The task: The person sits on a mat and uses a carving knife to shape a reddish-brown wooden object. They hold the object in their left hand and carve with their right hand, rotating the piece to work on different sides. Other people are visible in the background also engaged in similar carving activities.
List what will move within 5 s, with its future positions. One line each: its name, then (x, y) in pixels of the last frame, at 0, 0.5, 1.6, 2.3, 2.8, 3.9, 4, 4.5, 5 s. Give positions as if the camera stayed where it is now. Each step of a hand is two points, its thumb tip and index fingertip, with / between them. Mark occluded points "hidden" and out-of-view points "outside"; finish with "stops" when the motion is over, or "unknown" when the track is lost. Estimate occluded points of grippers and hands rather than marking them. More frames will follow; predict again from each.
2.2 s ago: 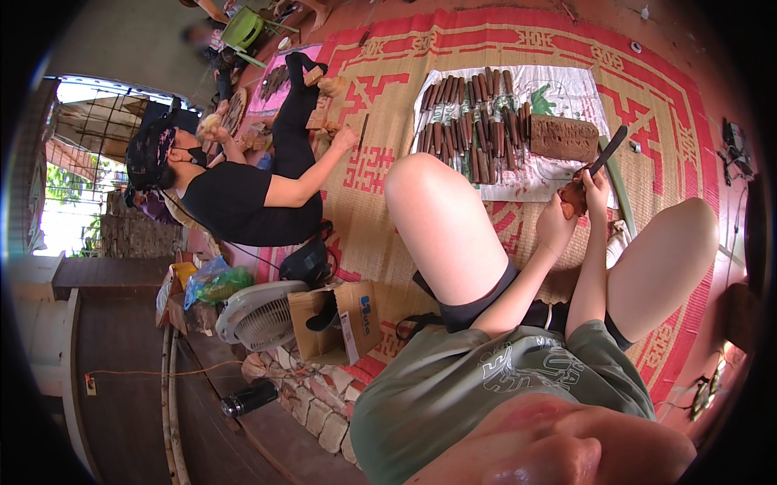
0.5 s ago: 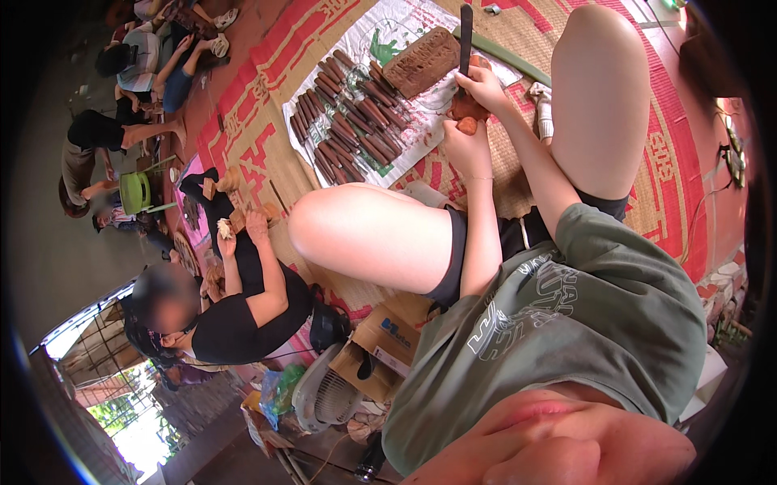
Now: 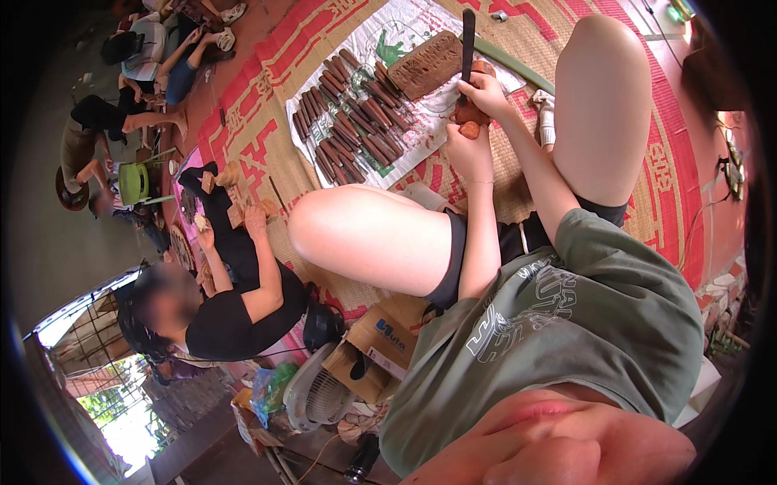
long dark carving knife: (467, 47) (472, 46) (494, 44) (477, 45) (481, 41) (474, 43) stops
right hand: (458, 82)/(463, 87) (460, 81)/(464, 87) (473, 69)/(470, 75) (467, 73)/(467, 80) stops

